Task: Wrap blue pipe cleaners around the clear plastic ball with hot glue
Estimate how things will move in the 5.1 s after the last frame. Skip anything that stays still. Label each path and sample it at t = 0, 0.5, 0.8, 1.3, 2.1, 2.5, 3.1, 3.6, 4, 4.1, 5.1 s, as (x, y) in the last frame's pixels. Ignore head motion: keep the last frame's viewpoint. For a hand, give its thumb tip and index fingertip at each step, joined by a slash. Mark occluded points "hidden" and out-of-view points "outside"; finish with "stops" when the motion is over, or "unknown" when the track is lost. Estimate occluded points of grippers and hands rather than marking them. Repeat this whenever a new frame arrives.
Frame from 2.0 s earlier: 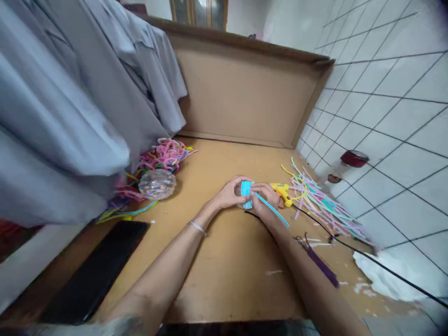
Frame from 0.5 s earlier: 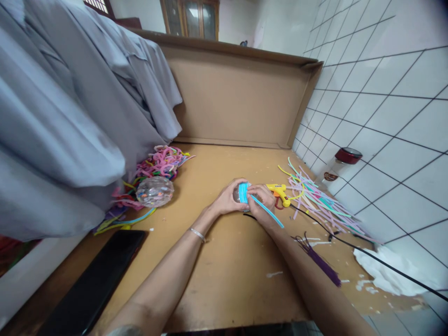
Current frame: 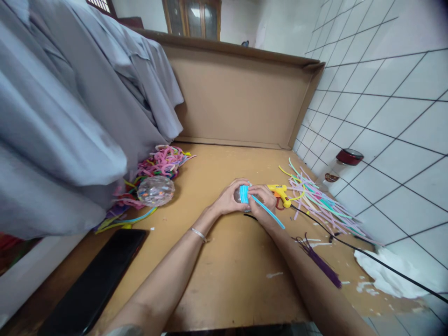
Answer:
clear plastic ball wrapped with blue pipe cleaner: (244, 195) (243, 196) (243, 196) (248, 194) (249, 197) (250, 198) (249, 199) (247, 197) (245, 198) (245, 198) (239, 187)
left hand: (251, 207)/(250, 186) (251, 211)/(249, 185) (250, 210)/(249, 186) (251, 212)/(252, 190) (251, 213)/(252, 192) (252, 216)/(254, 195) (251, 212)/(252, 189) (251, 207)/(250, 186) (248, 203)/(247, 185) (248, 203)/(246, 185) (231, 177)/(238, 176)
right hand: (250, 194)/(247, 196) (250, 194)/(247, 195) (254, 198)/(247, 194) (262, 184)/(256, 178) (261, 183)/(247, 188) (264, 180)/(251, 186) (261, 181)/(249, 187) (260, 182)/(249, 186) (258, 183)/(247, 186) (258, 184)/(247, 186) (244, 193)/(253, 174)

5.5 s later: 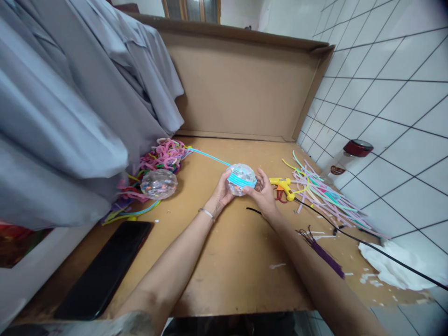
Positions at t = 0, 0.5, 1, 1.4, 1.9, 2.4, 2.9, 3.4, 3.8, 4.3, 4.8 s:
clear plastic ball wrapped with blue pipe cleaner: (242, 180) (240, 180) (240, 180) (243, 181) (254, 193) (255, 193) (253, 192) (254, 192) (253, 191) (253, 191) (248, 187)
left hand: (232, 168)/(239, 168) (227, 166)/(241, 167) (226, 168)/(240, 166) (234, 178)/(242, 167) (258, 209)/(260, 188) (258, 210)/(261, 189) (257, 207)/(258, 185) (257, 207)/(259, 183) (257, 206)/(256, 175) (258, 205)/(259, 178) (254, 200)/(252, 178)
right hand: (244, 187)/(256, 167) (249, 184)/(253, 170) (256, 178)/(252, 172) (257, 179)/(254, 177) (267, 172)/(256, 182) (266, 173)/(255, 179) (264, 174)/(252, 178) (265, 174)/(254, 179) (264, 174)/(254, 180) (263, 174)/(254, 183) (256, 182)/(255, 177)

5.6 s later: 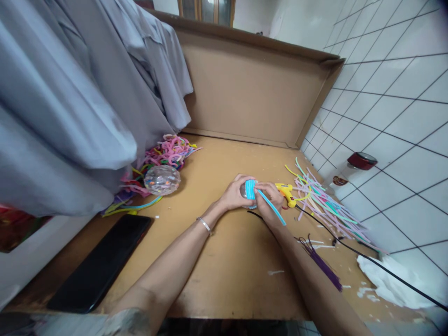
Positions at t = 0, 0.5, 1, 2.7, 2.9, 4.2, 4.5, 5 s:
clear plastic ball wrapped with blue pipe cleaner: (250, 190) (253, 193) (257, 198) (257, 198) (255, 196) stops
yellow hot glue gun: (286, 191) (286, 191) (286, 191) (286, 191) (286, 191) (280, 188) (286, 181) (293, 184)
left hand: (254, 202)/(256, 181) (256, 207)/(258, 184) (258, 214)/(265, 196) (257, 215)/(264, 197) (257, 213)/(263, 194) (258, 210)/(260, 189) stops
right hand: (256, 190)/(253, 190) (267, 184)/(264, 180) (271, 180)/(256, 184) (268, 181)/(257, 186) (268, 181)/(255, 185) (284, 196)/(286, 183) (289, 191)/(293, 178) (296, 194)/(300, 184)

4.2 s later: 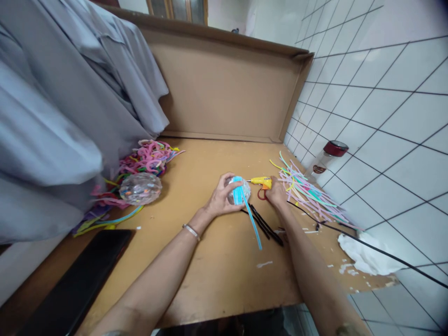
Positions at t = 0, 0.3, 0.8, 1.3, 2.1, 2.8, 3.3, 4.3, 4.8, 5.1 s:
yellow hot glue gun: (265, 182) (269, 175) (276, 177) (275, 185) (273, 184) (279, 189) stops
left hand: (243, 206)/(243, 185) (243, 206)/(243, 185) (243, 206)/(242, 185) (243, 205)/(243, 185) (243, 207)/(243, 186) (243, 208)/(244, 186) (242, 200)/(240, 180) (240, 195)/(237, 177) (240, 206)/(236, 176) (241, 204)/(237, 176)
right hand: (269, 190)/(271, 177) (273, 184)/(277, 171) (280, 186)/(282, 176) (280, 189)/(282, 185) (264, 187)/(264, 187) (247, 183)/(237, 182) (250, 186)/(248, 190) (242, 193)/(243, 185) (238, 196)/(242, 184) (240, 196)/(243, 183)

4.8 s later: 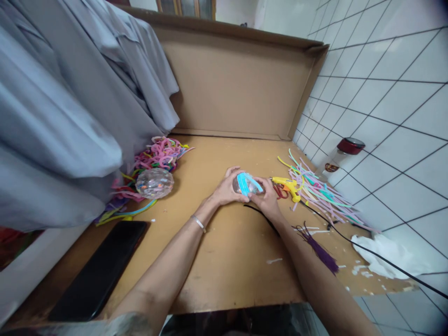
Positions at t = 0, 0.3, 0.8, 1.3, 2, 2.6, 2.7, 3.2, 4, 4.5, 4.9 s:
clear plastic ball wrapped with blue pipe cleaner: (244, 184) (245, 185) (245, 185) (247, 187) (247, 188) (248, 191) (251, 193) (253, 195) (247, 190) (241, 184) (241, 184)
left hand: (250, 203)/(245, 173) (251, 201)/(246, 173) (250, 203)/(247, 173) (251, 202)/(252, 176) (251, 202)/(252, 176) (253, 205)/(256, 180) (254, 207)/(257, 182) (255, 211)/(260, 191) (252, 203)/(248, 178) (246, 194)/(238, 172) (246, 193)/(238, 171)
right hand: (248, 193)/(252, 180) (249, 193)/(253, 180) (248, 192)/(252, 181) (252, 190)/(254, 181) (253, 189)/(250, 189) (260, 189)/(252, 185) (263, 184)/(259, 178) (266, 180)/(251, 180) (273, 179)/(267, 175) (279, 185)/(293, 188) (284, 181)/(294, 181)

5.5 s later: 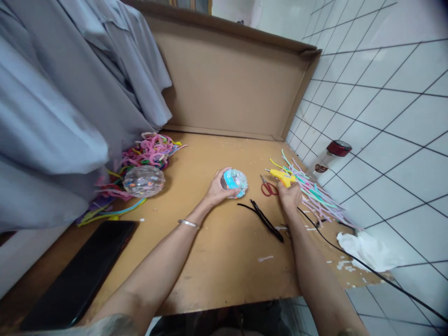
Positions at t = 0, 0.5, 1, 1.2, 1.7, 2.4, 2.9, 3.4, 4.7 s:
yellow hot glue gun: (284, 177) (270, 170) (264, 171) stops
right hand: (279, 182)/(287, 184) (268, 179)/(277, 172) (264, 181)/(271, 173) stops

